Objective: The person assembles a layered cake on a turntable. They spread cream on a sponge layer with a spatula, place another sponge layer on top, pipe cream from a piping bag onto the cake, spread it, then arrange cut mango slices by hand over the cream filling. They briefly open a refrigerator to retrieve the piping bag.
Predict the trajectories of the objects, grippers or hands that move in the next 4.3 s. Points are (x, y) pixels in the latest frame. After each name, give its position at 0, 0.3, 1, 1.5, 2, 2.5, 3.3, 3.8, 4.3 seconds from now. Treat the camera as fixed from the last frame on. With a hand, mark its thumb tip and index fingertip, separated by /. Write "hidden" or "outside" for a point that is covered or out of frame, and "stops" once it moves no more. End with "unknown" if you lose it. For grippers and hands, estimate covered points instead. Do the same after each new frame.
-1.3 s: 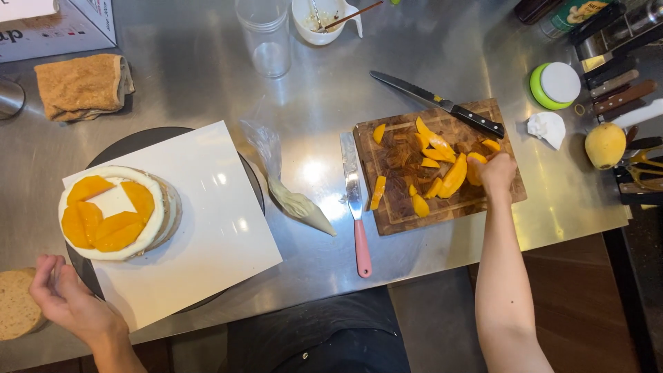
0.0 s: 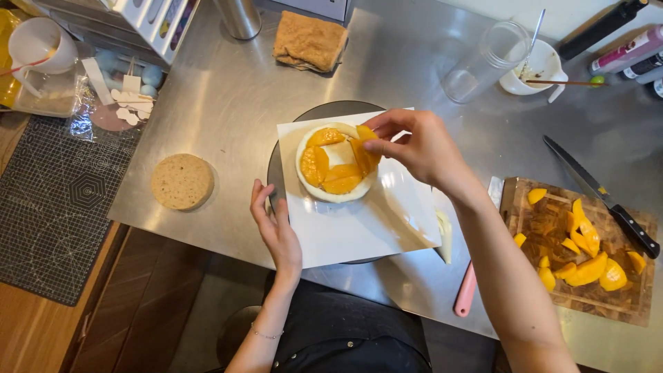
flat tapered mango slice: (367, 140) (354, 128) (343, 147) (340, 152) (344, 152) (339, 148) stops
long thick mango wedge: (587, 270) (587, 270) (587, 270) (587, 270) (587, 270) (587, 270) (587, 270) (606, 263) (586, 267)
rounded mango slice: (613, 276) (613, 276) (613, 276) (613, 276) (613, 276) (613, 276) (613, 276) (613, 276) (629, 268)
left hand: (281, 201)/(272, 186) (277, 202)/(267, 185) (280, 198)/(271, 181) (280, 197)/(270, 180) (279, 197)/(270, 179) (276, 198)/(269, 181) (267, 195)/(257, 178) (267, 213)/(251, 194) (272, 225)/(261, 199)
right hand: (368, 140)/(367, 126) (348, 129)/(348, 115) (336, 151)/(334, 138) (342, 152)/(345, 143) (354, 166)/(357, 158) (332, 167)/(336, 161) (633, 286)/(630, 290) (585, 263)/(606, 264) (639, 259)/(643, 267)

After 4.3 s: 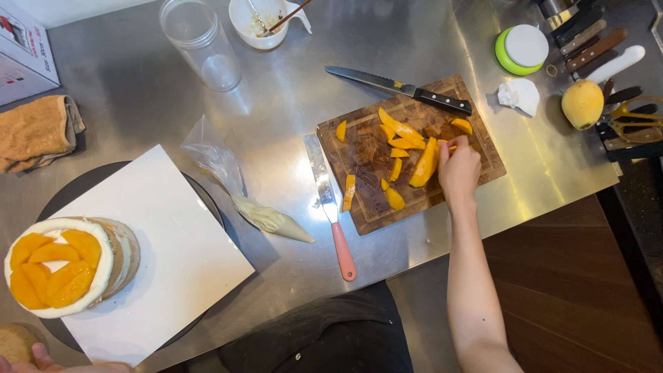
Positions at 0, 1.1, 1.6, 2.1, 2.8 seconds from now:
small mango piece: hidden (423, 141) (415, 133) (257, 148) (40, 237)
rounded mango slice: (451, 149) (446, 162) stops
left hand: outside/(3, 355) (15, 368)/outside (8, 369)/outside (20, 338)/outside (31, 329)/(9, 320)
right hand: (442, 143)/(450, 147) (428, 142)/(425, 136) (412, 139)/(415, 127) (263, 153)/(254, 134) (39, 236)/(34, 223)

